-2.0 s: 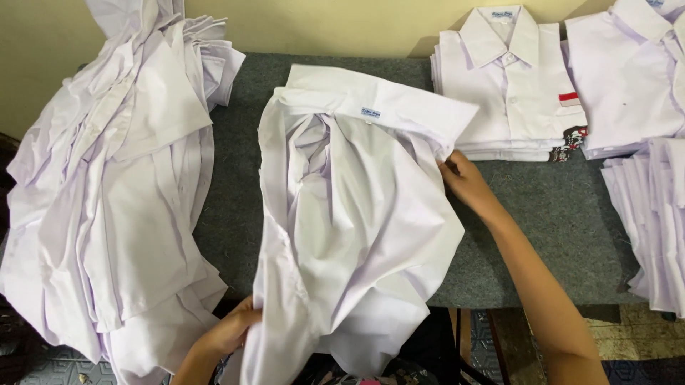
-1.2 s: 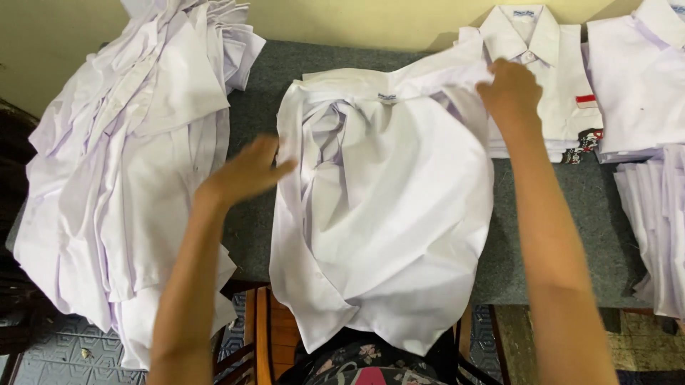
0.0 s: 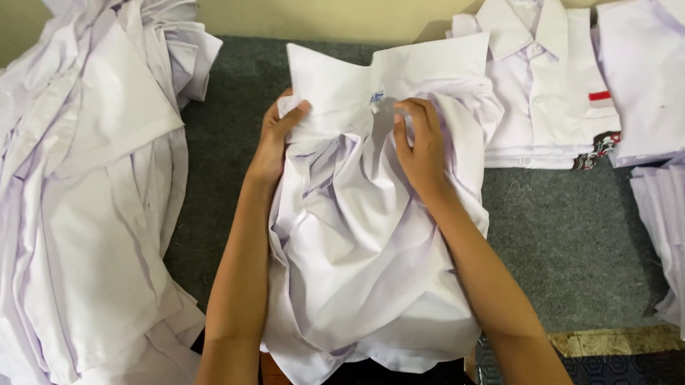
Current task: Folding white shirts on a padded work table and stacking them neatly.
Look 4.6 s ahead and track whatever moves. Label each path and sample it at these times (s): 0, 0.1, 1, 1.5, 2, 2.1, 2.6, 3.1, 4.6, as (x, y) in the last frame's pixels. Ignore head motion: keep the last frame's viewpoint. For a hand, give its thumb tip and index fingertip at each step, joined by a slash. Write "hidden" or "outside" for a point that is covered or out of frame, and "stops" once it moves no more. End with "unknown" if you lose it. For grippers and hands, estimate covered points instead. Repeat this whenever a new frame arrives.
left hand: (313, 104)/(313, 93) (336, 116)/(334, 102) (367, 137)/(370, 146) (364, 139)/(367, 148) (363, 139)/(364, 147) (363, 139)/(364, 147) (359, 125)/(365, 132) (379, 140)/(389, 137) (361, 139)/(370, 110)
right hand: (397, 116)/(393, 105) (389, 122)/(386, 109) (399, 121)/(397, 119) (403, 117)/(399, 121) (403, 109)/(399, 123) (416, 102)/(405, 111) (401, 114)/(405, 111) (388, 120)/(392, 122) (396, 115)/(399, 116)

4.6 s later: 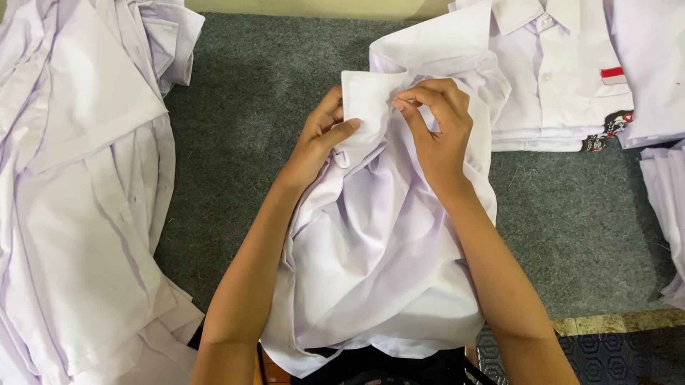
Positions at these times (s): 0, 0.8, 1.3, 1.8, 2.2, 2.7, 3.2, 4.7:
white collared shirt with blue label: (383, 205) (384, 203) (379, 198) (379, 194) (374, 189) (371, 186) (373, 188) (370, 214)
left hand: (358, 122)/(368, 90) (354, 117)/(364, 107) (271, 72)/(279, 75) (253, 70)/(260, 80) (223, 65)/(227, 68) (210, 55)/(194, 36) (216, 55)/(206, 41) (324, 90)/(305, 92)
right hand: (396, 96)/(399, 97) (456, 89)/(448, 90) (574, 57)/(559, 77) (540, 57)/(554, 40) (492, 63)/(536, 37) (513, 64)/(514, 50) (532, 45)/(536, 98) (398, 126)/(386, 123)

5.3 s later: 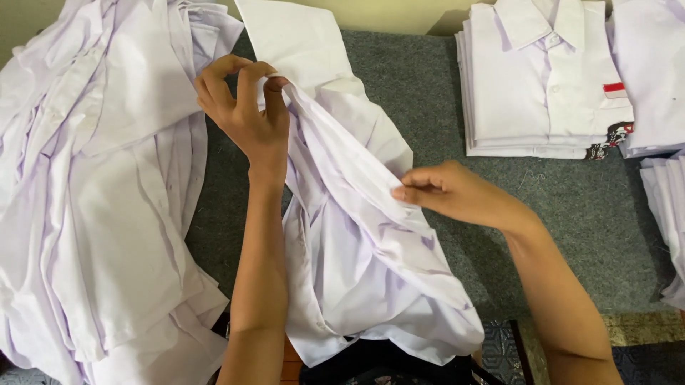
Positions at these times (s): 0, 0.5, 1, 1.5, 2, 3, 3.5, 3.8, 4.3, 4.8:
white collared shirt with blue label: (359, 203) (337, 202) (339, 208) (376, 213) (388, 213) (387, 213) (389, 213) (389, 218) stops
left hand: (263, 74)/(275, 74) (216, 79)/(228, 68) (180, 70)/(190, 71) (232, 67)/(244, 64) (284, 71)/(284, 73) (309, 67)/(305, 69) (298, 63)/(295, 63) (308, 75)/(304, 70) (313, 77)/(309, 75) (310, 79)/(308, 75)
right hand: (397, 197)/(418, 212) (413, 277)/(428, 275) (457, 330)/(482, 324) (561, 248)/(547, 251) (576, 252)/(571, 248) (376, 102)/(374, 102) (451, 54)/(449, 66) (373, 187)/(369, 192) (362, 185)/(370, 193) (381, 171)/(381, 174)

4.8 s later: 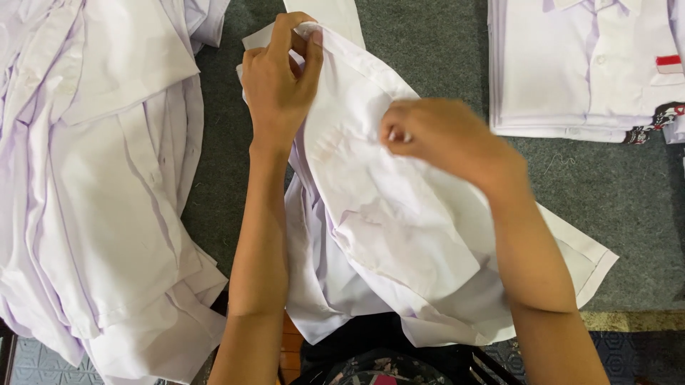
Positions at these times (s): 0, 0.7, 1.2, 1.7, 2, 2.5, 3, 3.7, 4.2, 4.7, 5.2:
white collared shirt with blue label: (396, 201) (400, 187) (404, 172) (408, 170) (412, 172) (408, 166) (395, 170) (397, 172) (400, 174) (402, 174) (375, 170)
left hand: (315, 37)/(313, 32) (338, 48)/(322, 3) (371, 98)/(342, 101) (414, 119)/(406, 95) (424, 161)/(420, 150) (349, 60)/(350, 65) (342, 61)/(334, 71) (335, 60)/(328, 71) (334, 59)/(327, 72) (330, 58)/(324, 70) (281, 42)/(274, 56)
right hand: (392, 148)/(392, 152) (415, 64)/(444, 80) (529, 48)/(555, 65) (486, 44)/(516, 67) (530, 7)/outside outside/(566, 3) (540, 20)/(545, 4) (503, 217)/(497, 181) (561, 193)/(540, 205) (599, 180)/(607, 188) (593, 178)/(583, 167)

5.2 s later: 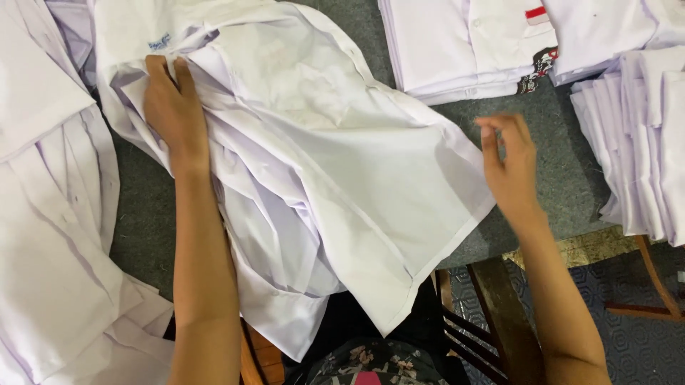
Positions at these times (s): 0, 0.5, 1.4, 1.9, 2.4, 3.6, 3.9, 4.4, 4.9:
white collared shirt with blue label: (305, 166) (305, 168) (315, 166) (315, 162) (388, 170) (365, 176) (373, 147) (380, 164) (373, 167)
left hand: (175, 59)/(172, 73) (174, 62)/(171, 70) (175, 61)/(180, 72) (188, 52)/(194, 78) outside (193, 80)/(142, 38) (97, 25)/outside (197, 103)/(144, 60) (174, 222)/(148, 168)
right hand: (487, 130)/(478, 123) (462, 236)/(456, 201) (475, 168)/(508, 135) (519, 161)/(519, 144) (676, 212)/(671, 181) (467, 54)/(479, 31) outside (505, 35)/outside (434, 146)/(461, 122)

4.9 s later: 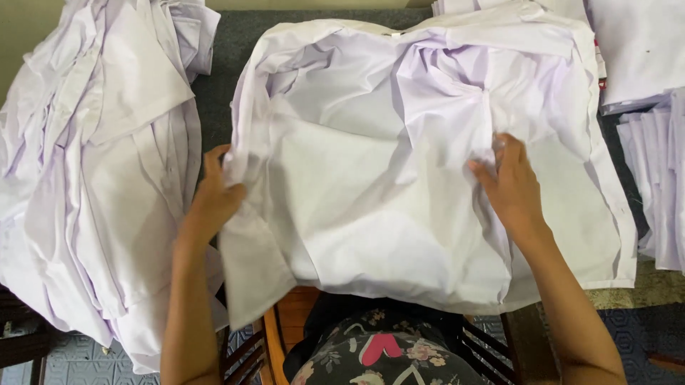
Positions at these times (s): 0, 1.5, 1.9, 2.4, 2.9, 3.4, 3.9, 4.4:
white collared shirt with blue label: (412, 171) (401, 176) (396, 179) (396, 178) (399, 175) stops
left hand: (242, 196)/(227, 151) (255, 194)/(251, 191) (249, 210)/(244, 207) (251, 218)/(254, 210) (252, 226)/(256, 207) stops
right hand: (470, 158)/(499, 140) (295, 176)/(302, 169) (311, 158)/(309, 160) (329, 215)/(322, 205) (365, 237)/(351, 232) (365, 296)/(360, 287) (331, 290)/(327, 255) (332, 278)/(321, 250)

